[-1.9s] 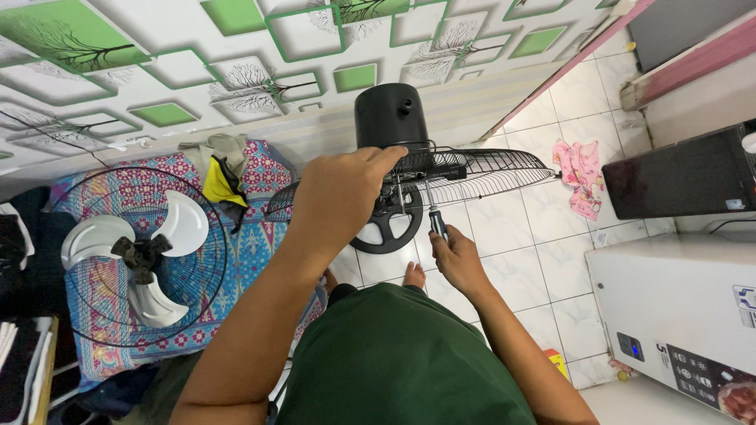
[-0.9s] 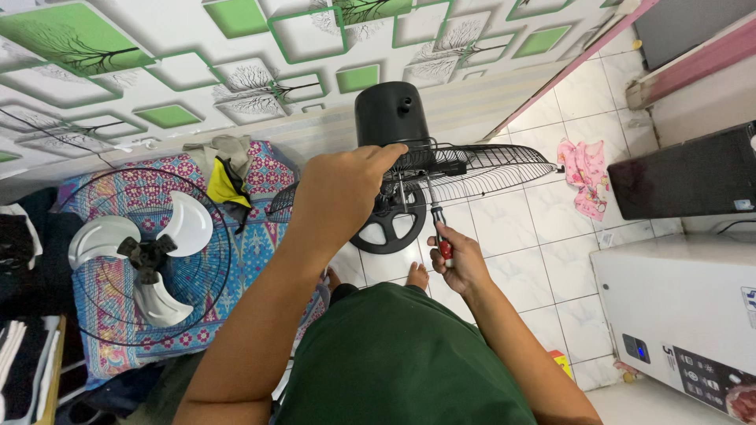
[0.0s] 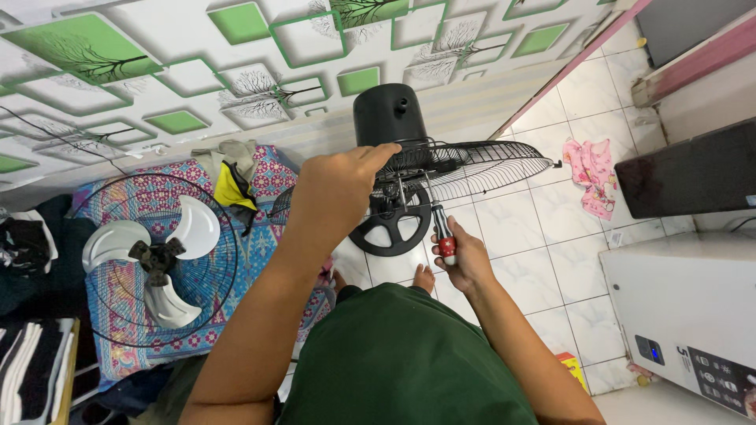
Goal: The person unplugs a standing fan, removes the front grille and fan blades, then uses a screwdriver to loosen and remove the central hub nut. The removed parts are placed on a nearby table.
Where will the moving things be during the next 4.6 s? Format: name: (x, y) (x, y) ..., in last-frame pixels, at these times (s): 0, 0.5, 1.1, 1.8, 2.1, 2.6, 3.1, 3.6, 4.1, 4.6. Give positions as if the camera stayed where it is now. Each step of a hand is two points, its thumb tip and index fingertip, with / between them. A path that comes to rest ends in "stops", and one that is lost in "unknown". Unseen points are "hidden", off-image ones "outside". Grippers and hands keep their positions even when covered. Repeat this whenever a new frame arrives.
left hand: (366, 174)/(394, 149) (362, 171)/(389, 149) (367, 169)/(388, 148) (368, 167)/(389, 149) (368, 168)/(391, 148) (367, 170)/(390, 150) (369, 170)/(391, 150) (378, 173)/(395, 151) (409, 249)/(395, 248) (458, 257)/(449, 256)
right hand: (450, 220)/(440, 232) (436, 223)/(435, 230) (439, 221)/(438, 231) (447, 219)/(430, 227) (447, 220)/(434, 229) (445, 214)/(430, 225) (427, 218)/(437, 223) (429, 218)/(427, 228) (439, 216)/(427, 225) (438, 225)/(455, 222)

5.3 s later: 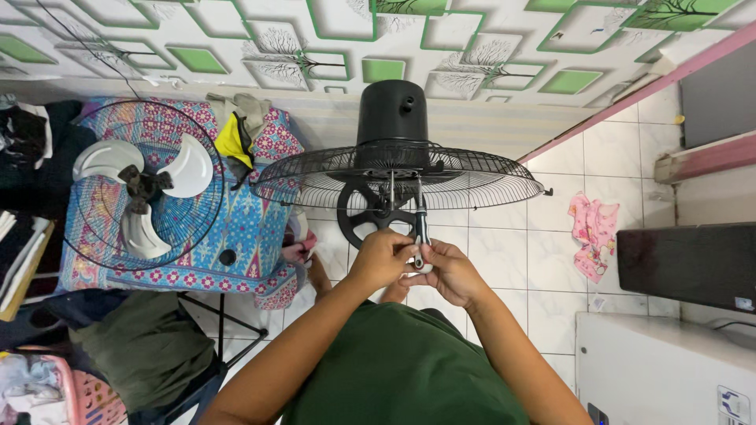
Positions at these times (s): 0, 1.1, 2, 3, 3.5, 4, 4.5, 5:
left hand: (417, 250)/(414, 245) (344, 161)/(310, 130) (387, 176)/(425, 178) (404, 172)/(431, 178) (405, 168)/(431, 179) (405, 168)/(430, 177) (410, 172)/(431, 181) (414, 178)/(428, 186)
right hand: (424, 244)/(407, 247) (425, 237)/(418, 239) (430, 233)/(420, 235) (427, 235)/(426, 231) (424, 232)/(420, 228) (429, 231)/(423, 228) (426, 236)/(427, 227) (425, 241)/(425, 233)

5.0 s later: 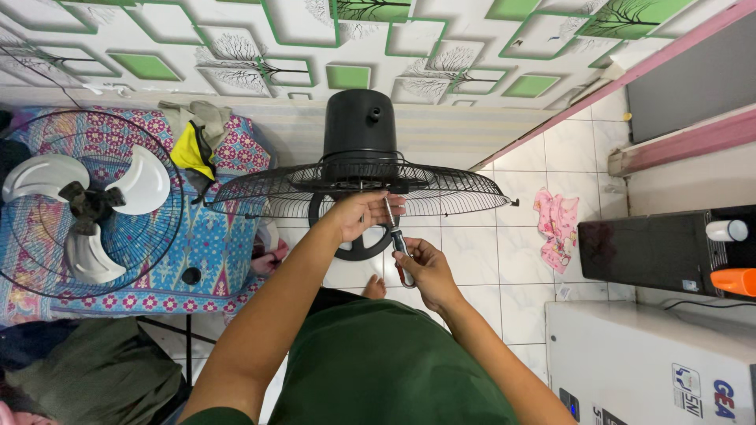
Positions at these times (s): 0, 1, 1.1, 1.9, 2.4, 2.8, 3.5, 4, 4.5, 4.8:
screwdriver with red, black and silver handle: (398, 241) (376, 266) (367, 267) (259, 269) (230, 257) (279, 267) (358, 267) (337, 244) (329, 237) (329, 235)
left hand: (383, 190)/(397, 197) (304, 233)/(306, 227) (279, 243)/(279, 237) (176, 266)/(176, 265) (179, 263)/(168, 257) (237, 256)/(233, 251) (331, 215)/(341, 211) (308, 203)/(315, 200) (311, 208)/(319, 202) (325, 211)/(328, 205)
right hand: (397, 254)/(397, 246) (377, 280)/(377, 273) (368, 280)/(368, 273) (260, 282)/(265, 275) (232, 270)/(237, 263) (279, 279)/(281, 272) (360, 280)/(356, 273) (340, 252)/(333, 247) (330, 248)/(323, 243) (330, 245)/(324, 241)

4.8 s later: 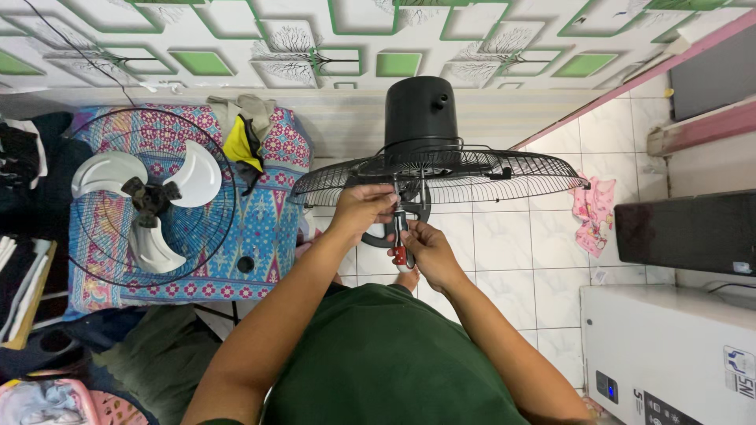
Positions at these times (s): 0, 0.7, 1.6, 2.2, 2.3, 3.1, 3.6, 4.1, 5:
left hand: (393, 198)/(394, 191) (396, 193)/(396, 193) (392, 198)/(399, 199) (390, 204)/(402, 207) (390, 203)/(402, 206) (315, 173)/(286, 136) (329, 167)/(328, 137) (331, 171)/(328, 141) (325, 175)/(322, 143)
right hand: (404, 232)/(395, 228) (405, 226)/(393, 227) (390, 245)/(380, 242) (385, 249)/(376, 243) (382, 249)/(375, 247) (391, 233)/(378, 238) (394, 226)/(377, 235) (402, 222)/(381, 227) (394, 218)/(384, 222)

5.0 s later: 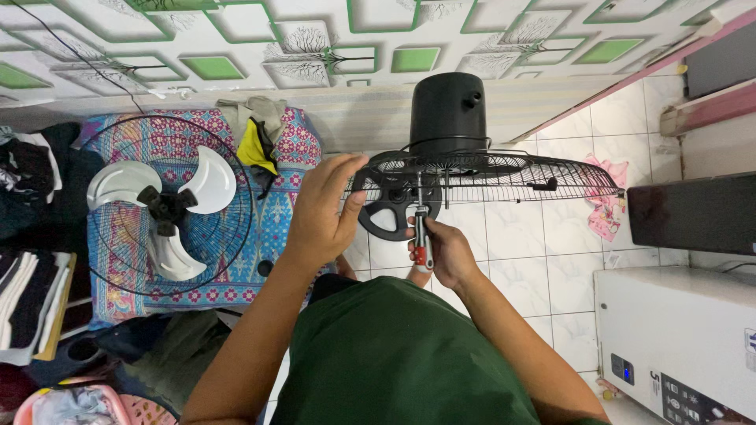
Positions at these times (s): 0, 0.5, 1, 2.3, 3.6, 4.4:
screwdriver with red, black and silver handle: (422, 224) (427, 221) (421, 221) (423, 220) (422, 227) (376, 247)
left hand: (368, 191)/(363, 158) (354, 220)/(343, 216) (411, 175)/(422, 180) (407, 165)/(429, 171) (411, 178)/(422, 180) (340, 217)/(348, 217)
right hand: (425, 222)/(414, 226) (425, 220)/(425, 223) (425, 225)/(416, 217) (430, 237)/(415, 239) (420, 249)/(422, 243) (385, 269)/(389, 255)

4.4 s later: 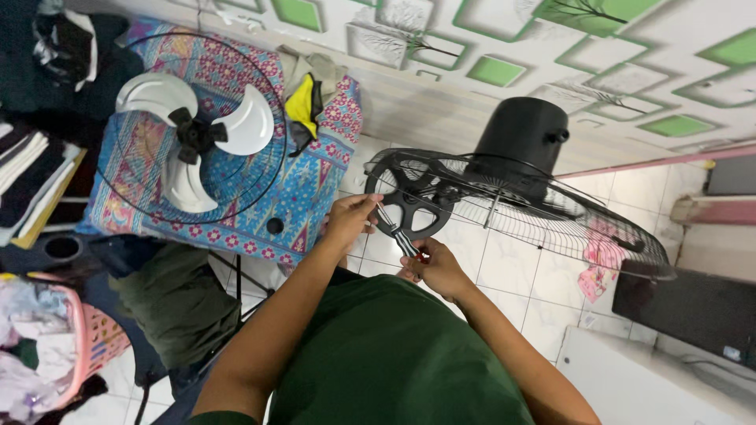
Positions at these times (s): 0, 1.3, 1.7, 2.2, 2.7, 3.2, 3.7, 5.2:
screwdriver with red, black and silver handle: (400, 237) (341, 223) (353, 226) (421, 249) (454, 249) stops
black wire rear fan grille: (510, 205) (510, 205) (510, 205) (510, 205) (510, 205) (510, 205) (510, 205) (492, 203)
left hand: (375, 197)/(381, 200) (266, 204)/(270, 203) (276, 204)/(272, 198) (390, 210)/(390, 203) (456, 210)/(459, 207) (463, 210)/(463, 204) stops
right hand: (404, 261)/(409, 249) (341, 244)/(355, 235) (351, 244)/(361, 237) (424, 259)/(420, 261) (460, 256)/(443, 261) (460, 248)/(441, 251) (462, 246)/(444, 246) (459, 249)/(443, 245)

